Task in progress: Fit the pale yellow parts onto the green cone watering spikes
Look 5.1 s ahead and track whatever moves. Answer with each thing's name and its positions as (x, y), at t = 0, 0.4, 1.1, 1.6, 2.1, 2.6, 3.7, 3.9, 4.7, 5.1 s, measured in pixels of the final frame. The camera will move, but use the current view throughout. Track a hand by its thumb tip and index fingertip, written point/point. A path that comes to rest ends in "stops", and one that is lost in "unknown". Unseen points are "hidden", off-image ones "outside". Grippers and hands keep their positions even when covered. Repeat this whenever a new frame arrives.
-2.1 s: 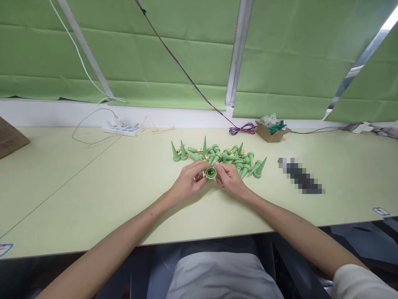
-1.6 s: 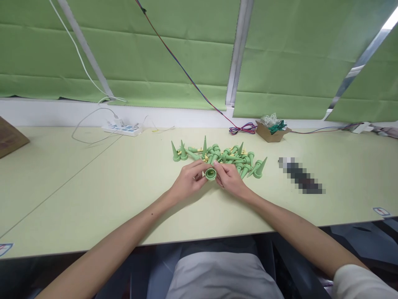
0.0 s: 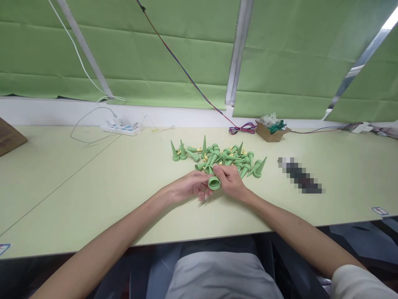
green cone watering spike: (213, 180) (211, 177) (210, 172) (211, 174) (208, 170) (211, 166) (212, 174) (211, 174) (208, 170) (208, 170)
left hand: (216, 177)/(208, 186) (214, 175)/(210, 183) (215, 178)/(216, 175) (214, 180)/(208, 184) (211, 174)/(210, 175) (209, 163)/(207, 176) (209, 178)/(213, 174) (206, 176)/(213, 170) (211, 166)/(207, 176) (212, 172)/(205, 180)

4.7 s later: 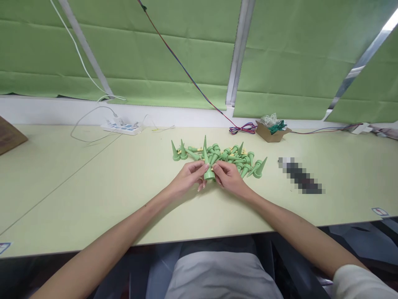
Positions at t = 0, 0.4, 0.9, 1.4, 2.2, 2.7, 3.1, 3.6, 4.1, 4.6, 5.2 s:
green cone watering spike: (208, 169) (209, 170) (213, 174) (212, 172) (211, 177) (210, 176) (210, 175) (212, 172) (215, 175) (211, 174) (209, 171)
left hand: (212, 165)/(208, 176) (212, 171)/(206, 180) (210, 179)/(215, 175) (212, 176)/(209, 181) (215, 173)/(210, 180) (213, 170)/(208, 180) (213, 170)/(212, 180) (212, 176)/(209, 183) (211, 180)/(217, 176) (214, 172)/(207, 182) (212, 165)/(209, 173)

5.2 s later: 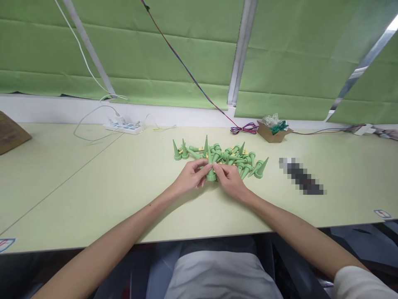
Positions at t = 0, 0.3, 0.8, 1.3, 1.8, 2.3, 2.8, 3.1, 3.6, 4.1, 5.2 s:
green cone watering spike: (211, 170) (210, 172) (210, 168) (210, 169) (210, 170) (207, 169) (201, 169) stops
small pale yellow valve part: hidden (215, 168) (214, 174) (212, 176) (212, 177) (210, 173) (205, 177) (205, 177) (205, 177) (204, 182) (214, 171)
left hand: (214, 165)/(210, 173) (213, 163)/(209, 175) (213, 164)/(211, 177) (212, 164)/(217, 170) (212, 165)/(217, 171) (211, 161)/(209, 170) (205, 163)/(199, 170) (204, 164)/(201, 168) (204, 157)/(201, 165) (198, 153)/(197, 166) (212, 172)/(207, 177)
right hand: (214, 165)/(223, 178) (211, 170)/(223, 179) (210, 174)/(219, 183) (209, 175)/(214, 183) (208, 176)/(213, 182) (207, 175)/(211, 179) (213, 175)/(209, 170) (212, 177)/(209, 176) (211, 180)/(208, 181) (207, 183)/(204, 182) (212, 173)/(207, 171)

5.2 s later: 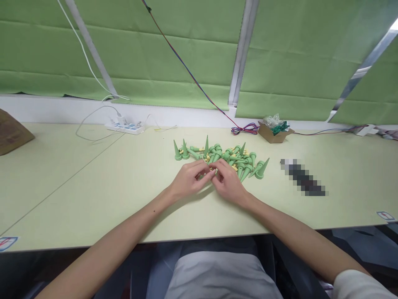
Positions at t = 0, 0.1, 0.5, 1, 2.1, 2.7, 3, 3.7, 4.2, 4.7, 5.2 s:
small pale yellow valve part: (215, 171) (215, 171) (215, 171) (215, 172) (213, 166) (216, 163) (215, 163) (213, 167) (212, 168) stops
left hand: (213, 172)/(207, 177) (213, 173)/(207, 178) (212, 169)/(206, 176) (211, 169)/(205, 176) (204, 158)/(199, 167) (207, 167)/(202, 170) (206, 167)/(202, 173) (202, 156)/(200, 166) (205, 158)/(203, 167) (210, 164)/(207, 168) (210, 164)/(207, 169)
right hand: (213, 173)/(207, 171) (213, 172)/(207, 170) (213, 171)/(207, 170) (212, 173)/(208, 172) (212, 167)/(210, 167) (215, 165)/(214, 164) (215, 165)/(214, 165) (214, 167)/(211, 168) (212, 168)/(210, 170) stops

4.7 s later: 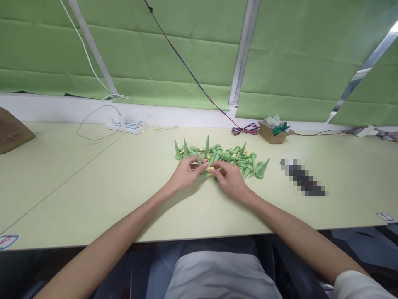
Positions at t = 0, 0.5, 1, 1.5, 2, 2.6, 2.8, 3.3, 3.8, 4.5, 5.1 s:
right hand: (212, 169)/(209, 170) (211, 170)/(208, 171) (211, 168)/(213, 178) (210, 171)/(208, 170) (210, 169)/(214, 180) (209, 172)/(213, 181) (208, 174)/(208, 174) (209, 173)/(213, 182) (209, 173)/(213, 182) (209, 174)/(214, 183) (208, 176)/(209, 177)

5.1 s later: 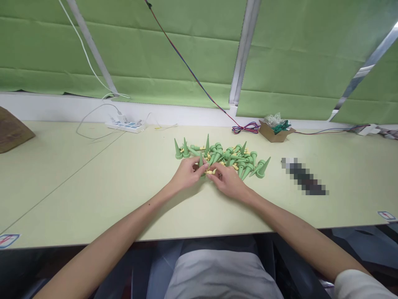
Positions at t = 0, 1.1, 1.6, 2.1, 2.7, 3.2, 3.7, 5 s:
right hand: (208, 175)/(209, 175) (209, 175)/(213, 181) (210, 176)/(213, 179) (210, 175)/(215, 181) (210, 175)/(211, 182) (209, 177)/(212, 182) (206, 180)/(212, 183) (209, 177)/(209, 181)

